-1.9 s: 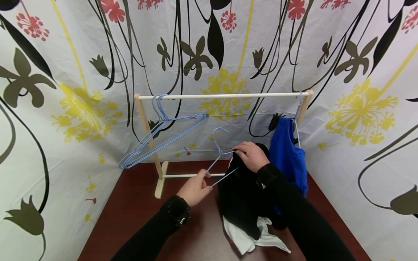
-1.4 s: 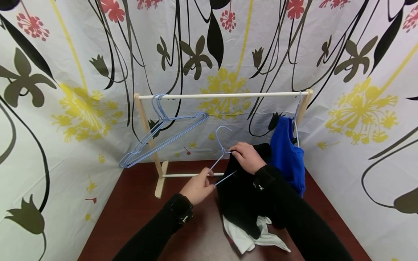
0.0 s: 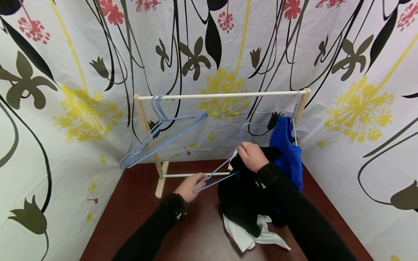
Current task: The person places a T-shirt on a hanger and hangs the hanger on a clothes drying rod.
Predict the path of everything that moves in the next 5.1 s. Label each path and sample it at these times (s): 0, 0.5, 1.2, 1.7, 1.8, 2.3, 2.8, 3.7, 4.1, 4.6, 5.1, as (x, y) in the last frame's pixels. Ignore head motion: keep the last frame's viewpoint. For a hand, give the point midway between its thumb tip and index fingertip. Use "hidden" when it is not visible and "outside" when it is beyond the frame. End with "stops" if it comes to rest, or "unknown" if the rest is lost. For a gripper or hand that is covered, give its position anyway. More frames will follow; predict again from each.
light blue wire hanger: (235, 159) (236, 159) (244, 156) (246, 155) (246, 155) (244, 157) (237, 161) stops
left hand: (209, 182) (225, 188) (214, 190) (209, 189) (209, 187) (216, 178) (228, 177) (228, 178) (227, 184) (225, 184) (223, 185)
right hand: (242, 151) (243, 150) (252, 148) (255, 148) (256, 148) (252, 149) (242, 157) (240, 161) (239, 161) (253, 155) (268, 151)

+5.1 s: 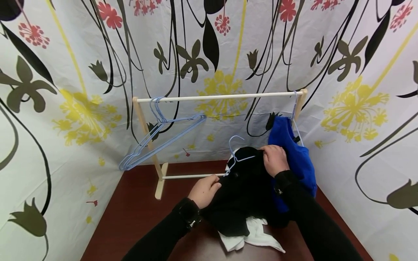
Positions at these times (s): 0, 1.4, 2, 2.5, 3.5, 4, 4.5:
light blue wire hanger: (236, 161) (232, 157) (246, 156) (261, 147) (270, 122) (274, 120) (276, 123)
black T-shirt: (244, 192) (247, 190) (248, 195) (255, 190) (267, 177) (273, 181) (275, 178)
left hand: (222, 186) (218, 181) (233, 183) (242, 190) (271, 159) (279, 153) (284, 157)
right hand: (266, 151) (281, 147) (254, 145) (265, 136) (272, 115) (275, 120) (277, 131)

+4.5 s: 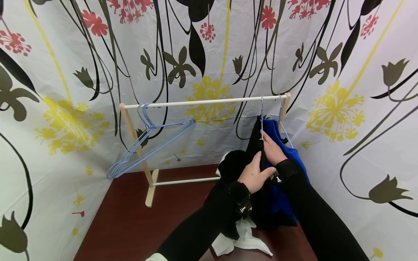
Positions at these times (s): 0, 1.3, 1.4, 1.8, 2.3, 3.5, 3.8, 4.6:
black T-shirt: (259, 178) (248, 160) stops
left hand: (270, 158) (232, 175) (227, 177) (208, 182) (178, 181) (132, 150) (131, 150) (142, 156)
right hand: (263, 133) (230, 146) (226, 151) (230, 168) (240, 174) (245, 175) (244, 176) (242, 177)

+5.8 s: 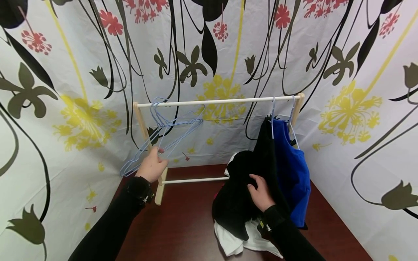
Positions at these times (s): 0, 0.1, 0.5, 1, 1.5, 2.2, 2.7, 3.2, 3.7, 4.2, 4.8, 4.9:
light blue wire hanger: (172, 132) (173, 132) (175, 139) (191, 153) (195, 158) (208, 164) (210, 165) (209, 165) (209, 165) (210, 167) (214, 168) (214, 167)
left hand: (167, 156) (167, 157) (171, 166) (180, 181) (184, 185) (196, 191) (197, 191) (196, 191) (195, 192) (194, 195) (199, 194) (199, 194)
right hand: (253, 180) (253, 180) (252, 181) (242, 178) (224, 163) (238, 168) (245, 168) (247, 166) (251, 159) (255, 154) (245, 154) (244, 154)

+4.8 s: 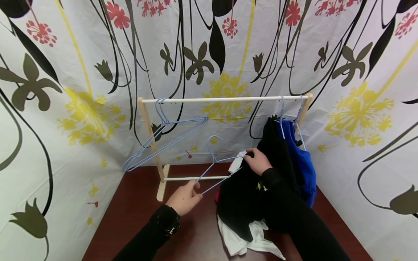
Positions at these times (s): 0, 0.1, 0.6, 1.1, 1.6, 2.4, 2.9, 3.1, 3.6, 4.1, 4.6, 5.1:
light blue wire hanger: (219, 167) (219, 167) (219, 167) (222, 166) (226, 165) (231, 167) (235, 167) (237, 166) (242, 163) (246, 159) (248, 158) (244, 165)
left hand: (203, 193) (203, 193) (203, 193) (208, 191) (214, 190) (221, 192) (216, 183) (218, 188) (214, 199) (207, 196) (202, 194) (211, 184)
right hand: (250, 153) (249, 154) (251, 153) (240, 154) (230, 155) (234, 162) (241, 159) (242, 157) (249, 155) (253, 153) (255, 152) (249, 159)

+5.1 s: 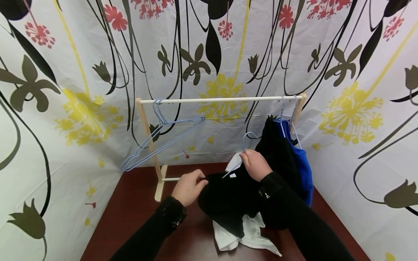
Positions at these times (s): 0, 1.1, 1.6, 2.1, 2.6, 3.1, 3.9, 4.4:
light blue wire hanger: (240, 164) (236, 166) (233, 162) (231, 164) (228, 167) (226, 167) (255, 159) (265, 140)
black T-shirt: (231, 197) (234, 201) (237, 195) (239, 194) (239, 195) (239, 195) (249, 189) (257, 174)
left hand: (208, 182) (226, 185) (222, 184) (218, 188) (213, 191) (214, 192) (249, 198) (262, 182)
right hand: (246, 158) (239, 163) (256, 155) (262, 157) (271, 151) (271, 150) (254, 150) (266, 131)

